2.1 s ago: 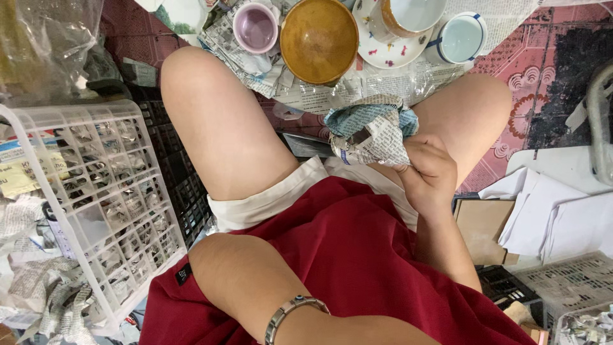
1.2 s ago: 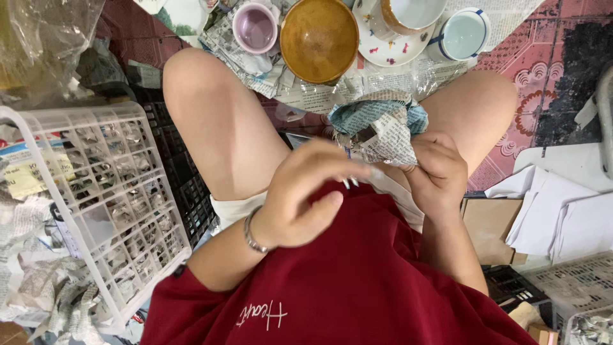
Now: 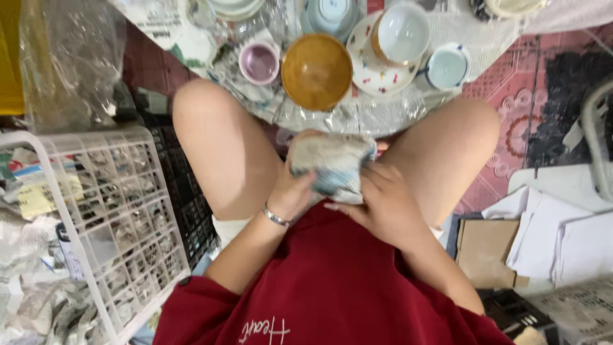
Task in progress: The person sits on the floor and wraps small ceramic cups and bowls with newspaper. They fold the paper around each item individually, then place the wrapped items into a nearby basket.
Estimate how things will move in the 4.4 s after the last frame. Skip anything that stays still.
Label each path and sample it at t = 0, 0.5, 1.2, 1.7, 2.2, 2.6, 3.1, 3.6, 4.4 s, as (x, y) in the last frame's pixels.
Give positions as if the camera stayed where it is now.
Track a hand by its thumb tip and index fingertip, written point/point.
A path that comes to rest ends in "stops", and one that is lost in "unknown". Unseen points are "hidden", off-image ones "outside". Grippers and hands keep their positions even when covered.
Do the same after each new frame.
newspaper sheet with blue stripe: (331, 165) (335, 151) (346, 147) (347, 138) (340, 147) (322, 154) (329, 148) (319, 137) (358, 152)
left hand: (314, 170)/(320, 133) (324, 173)/(315, 126) (318, 156)/(316, 127) (293, 138)/(325, 137) (295, 130)/(331, 133) (292, 134)/(315, 126) (292, 132)/(303, 118) (279, 126)/(306, 120) (306, 138)/(324, 138)
right hand: (339, 207)/(343, 179) (355, 181)/(344, 172) (386, 145)/(384, 146) (354, 167)/(400, 118) (363, 156)/(364, 146) (377, 147)/(377, 135) (363, 163)/(363, 149) (376, 183)/(375, 179) (365, 171)/(366, 156)

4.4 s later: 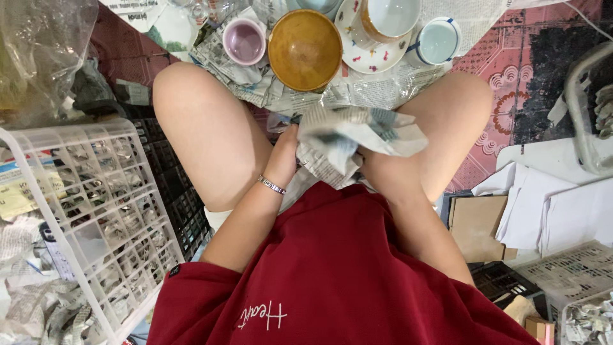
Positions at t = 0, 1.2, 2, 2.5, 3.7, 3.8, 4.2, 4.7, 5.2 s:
newspaper sheet with blue stripe: (350, 139) (335, 131) (324, 132) (361, 153) (323, 164) (319, 175) (346, 170) (363, 184) (333, 191)
left hand: (296, 127)/(314, 126) (290, 130)/(294, 120) (288, 125)/(292, 119) (316, 178)/(308, 137) (277, 140)/(282, 109) (272, 142)/(279, 111) (302, 137)/(317, 97) (357, 177)/(337, 115) (316, 162)/(294, 124)
right hand: (357, 157)/(358, 142) (494, 10)/(490, 10) (391, 109)/(444, 34) (418, 109)/(414, 104) (401, 237)/(378, 206) (409, 254)/(374, 209) (371, 178)/(391, 111) (379, 140)/(384, 111) (363, 146)/(369, 137)

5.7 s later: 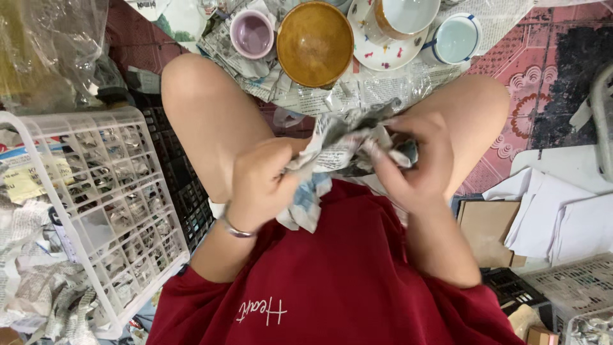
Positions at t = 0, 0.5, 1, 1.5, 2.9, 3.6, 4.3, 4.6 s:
newspaper sheet with blue stripe: (340, 156) (307, 143) (301, 157) (301, 140) (314, 141) (326, 138) (339, 135) (357, 145)
left hand: (315, 163)/(303, 154) (310, 171)/(322, 149) (352, 206)/(366, 188) (347, 210)/(358, 194) (353, 222)/(364, 213) (347, 214)/(355, 204) (330, 184)/(339, 168) (303, 184)/(311, 172)
right hand: (370, 145)/(390, 127) (396, 185)/(393, 159) (377, 182)/(367, 164) (372, 180)/(359, 162) (343, 148)/(327, 139) (354, 154)/(339, 144) (416, 188)/(422, 178) (489, 150)/(506, 120)

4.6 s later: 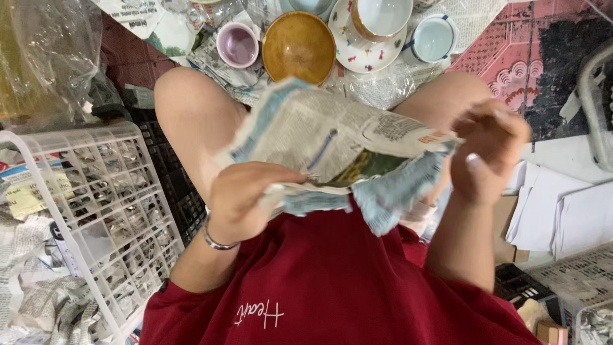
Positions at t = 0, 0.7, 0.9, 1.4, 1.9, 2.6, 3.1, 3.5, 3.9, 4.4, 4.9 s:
newspaper sheet with blue stripe: (340, 149) (309, 96) (315, 98) (348, 108) (335, 170) (302, 138) (342, 137) (342, 134) (340, 179) (319, 145) (329, 174)
left hand: (290, 188)/(297, 175) (240, 91)/(259, 76) (277, 138)/(267, 95) (288, 150)/(282, 102) (282, 140)/(285, 116) (271, 141)/(277, 94) (306, 139)/(273, 78) (308, 146)/(312, 130) (303, 155)/(319, 138) (300, 149)/(293, 102) (307, 157)/(313, 136)
right hand: (465, 146)/(478, 117) (369, 126)/(358, 119) (374, 138)/(365, 124) (382, 132)/(382, 116) (383, 164)/(381, 159) (381, 160)/(371, 134) (361, 148)/(362, 137) (368, 154)/(363, 134) (369, 167)/(365, 156) (371, 155)/(364, 116) (342, 176)/(337, 164)

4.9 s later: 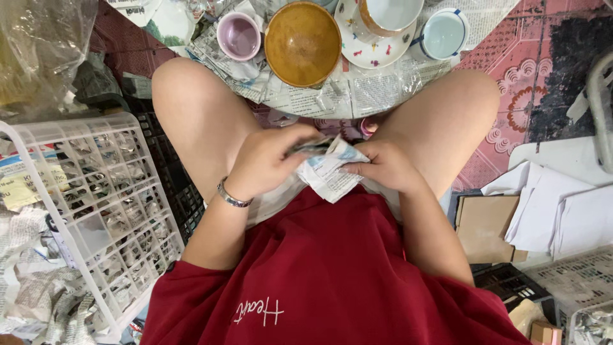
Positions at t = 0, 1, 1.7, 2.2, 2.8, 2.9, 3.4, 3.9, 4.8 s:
newspaper sheet with blue stripe: (330, 168) (330, 167) (241, 125) (203, 86) (189, 96) (176, 87) (163, 22) (216, 34) (212, 45)
small pink cup: (239, 35) (239, 35) (239, 35) (239, 35) (239, 35) (239, 35) (239, 25) outside (230, 25)
left hand: (308, 150)/(315, 129) (326, 165)/(332, 159) (234, 136)/(225, 122) (198, 115)/(171, 81) (170, 104)/(171, 101) (145, 96)/(147, 90) (144, 45)/(148, 40) (198, 40)/(185, 38) (180, 26)/outside
right hand: (343, 170)/(338, 157) (329, 185)/(322, 143) (272, 140)/(269, 106) (221, 89)/(216, 61) (214, 77)/(206, 71) (207, 62)/(196, 49) (225, 46)/(224, 32) outside (224, 47)/(224, 39)

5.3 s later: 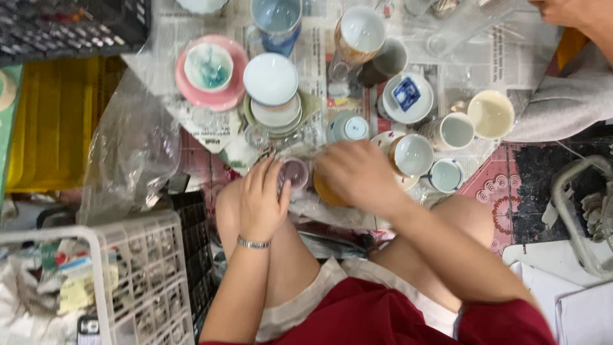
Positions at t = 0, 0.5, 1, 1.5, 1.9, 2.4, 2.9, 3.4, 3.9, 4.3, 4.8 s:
crumpled newspaper-wrapped bundle: hidden hidden outside (362, 219) (325, 243) (326, 247) (324, 248) (337, 251) (337, 249) (332, 258) (342, 256)
left hand: (287, 181)/(278, 161) (292, 176)/(289, 160) (290, 175)/(288, 162) (315, 237)/(318, 182) (303, 239)/(316, 200) (302, 239)/(316, 199) (316, 240)/(328, 202) (301, 234)/(329, 201) (312, 235)/(327, 199) (315, 249)/(329, 205) (309, 233)/(327, 199)

